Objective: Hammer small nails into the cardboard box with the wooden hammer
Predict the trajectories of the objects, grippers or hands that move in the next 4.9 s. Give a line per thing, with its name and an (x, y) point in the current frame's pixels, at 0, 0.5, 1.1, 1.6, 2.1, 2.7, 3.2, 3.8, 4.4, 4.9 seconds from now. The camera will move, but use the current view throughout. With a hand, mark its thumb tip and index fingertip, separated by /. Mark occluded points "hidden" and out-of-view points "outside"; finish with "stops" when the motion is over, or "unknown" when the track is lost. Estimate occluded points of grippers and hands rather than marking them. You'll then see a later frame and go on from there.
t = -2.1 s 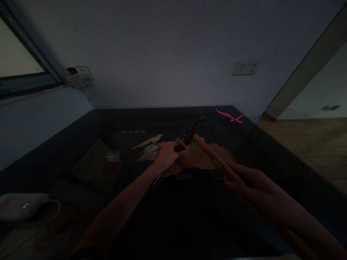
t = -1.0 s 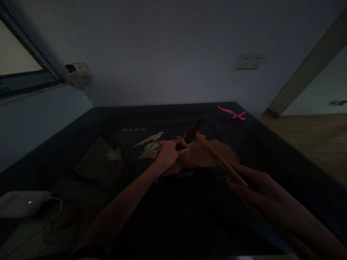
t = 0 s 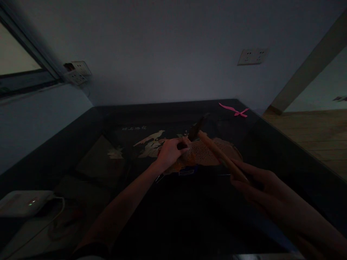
wooden-handled hammer: (221, 155) (219, 156) (217, 158) (219, 157) (215, 161) (219, 157) (218, 159) (236, 175) (239, 179) (241, 180)
left hand: (187, 150)/(188, 148) (187, 150)/(188, 148) (187, 149)/(188, 147) (187, 149)/(189, 148) (186, 149)/(188, 147) (187, 148)/(189, 148) (187, 148)/(189, 147) (184, 151)/(187, 141) (154, 173)/(154, 172) (161, 179)/(162, 180)
right hand: (228, 180)/(219, 161) (228, 181)/(217, 163) (226, 182)/(216, 163) (228, 182)/(218, 163) (226, 183)/(215, 165) (226, 182)/(216, 164) (225, 184)/(215, 166) (250, 209)/(241, 191) (251, 216)/(241, 195) (254, 217)/(243, 196)

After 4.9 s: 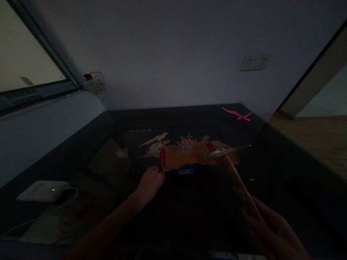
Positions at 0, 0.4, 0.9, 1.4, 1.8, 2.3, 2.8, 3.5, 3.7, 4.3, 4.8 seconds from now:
wooden-handled hammer: (236, 178) (234, 172) (234, 170) (228, 166) (227, 153) (219, 152) (215, 155) (220, 155) (214, 159) (216, 157) (213, 160)
small metal nail: (162, 173) (178, 192) (190, 144) (190, 145) (191, 146) (190, 145) (190, 146) (191, 146) (191, 146) (190, 147) hidden
left hand: (162, 177)/(163, 178) (173, 192)/(178, 191) (189, 145)/(189, 144) (189, 146)/(190, 146) (188, 147)/(190, 146) stops
right hand: (246, 212)/(239, 195) (241, 202)/(236, 188) (239, 196)/(236, 183) (233, 192)/(230, 179) (233, 180)/(228, 162) (223, 177)/(217, 158) (221, 178)/(215, 160) (223, 178)/(217, 161) (221, 178)/(215, 164) (221, 177)/(214, 161) (220, 179)/(213, 164)

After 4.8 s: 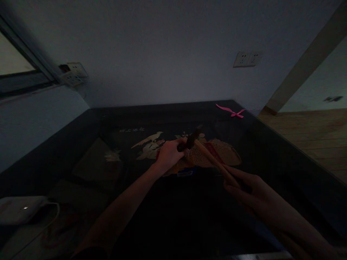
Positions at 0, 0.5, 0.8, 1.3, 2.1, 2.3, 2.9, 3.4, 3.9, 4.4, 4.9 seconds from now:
wooden-handled hammer: (216, 162) (218, 161) (215, 163) (213, 157) (205, 158) (202, 162) (206, 156) (204, 158) (202, 163) (211, 159) (232, 168)
left hand: (186, 150)/(188, 147) (186, 150)/(187, 147) (186, 150)/(187, 147) (174, 151)/(175, 147) (177, 151)/(177, 150) (177, 151)/(178, 148) (177, 151)/(178, 149) (177, 152)/(177, 149) (176, 152)/(178, 148) (176, 152)/(177, 150) (160, 149)/(160, 146)
right hand: (226, 184)/(215, 166) (227, 184)/(217, 165) (225, 185)/(214, 167) (222, 179)/(211, 160) (212, 179)/(200, 162) (211, 181)/(200, 165) (213, 180)/(204, 163) (211, 181)/(203, 164) (210, 185)/(201, 166) (218, 184)/(210, 166) (245, 200)/(235, 180)

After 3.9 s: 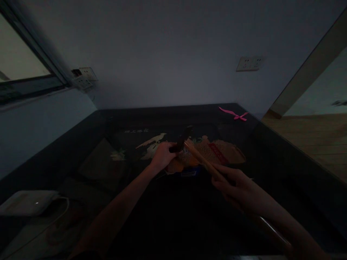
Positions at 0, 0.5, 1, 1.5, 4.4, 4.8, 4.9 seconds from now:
wooden-handled hammer: (205, 162) (214, 158) (235, 168) (246, 172) (222, 156) (220, 157) (225, 152)
small metal nail: hidden hidden hidden (162, 176) (194, 149) stops
left hand: (180, 152)/(181, 148) (180, 152)/(180, 150) (164, 149)/(164, 146) (161, 177)/(162, 175) (193, 149)/(193, 148) stops
right hand: (212, 182)/(204, 166) (220, 182)/(213, 166) (247, 198)/(238, 180) (258, 206)/(248, 186) (233, 179)/(222, 161) (231, 178)/(221, 161) (233, 178)/(224, 159)

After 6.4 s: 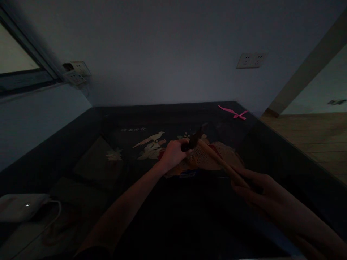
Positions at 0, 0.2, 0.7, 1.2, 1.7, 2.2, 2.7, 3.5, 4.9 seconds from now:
wooden-handled hammer: (222, 162) (221, 162) (219, 164) (223, 159) (227, 158) (230, 157) (221, 161) (218, 165) (262, 183)
left hand: (190, 151)/(192, 148) (191, 151)/(192, 149) (189, 151)/(192, 147) (191, 151)/(192, 148) (192, 152)/(193, 148) (182, 153)/(185, 145) (188, 152)/(188, 149) (187, 152)/(188, 150) (167, 151)/(167, 144)

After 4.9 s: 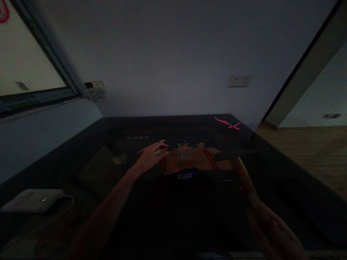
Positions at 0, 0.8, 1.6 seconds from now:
wooden-handled hammer: (245, 178) (250, 204) (232, 188)
cardboard box: (197, 159) (200, 158) (226, 142)
left hand: (168, 153)/(168, 147) (178, 174)/(175, 153) (210, 154)/(206, 141)
right hand: (265, 225)/(248, 202) (263, 234)/(251, 216) (238, 194)/(229, 183)

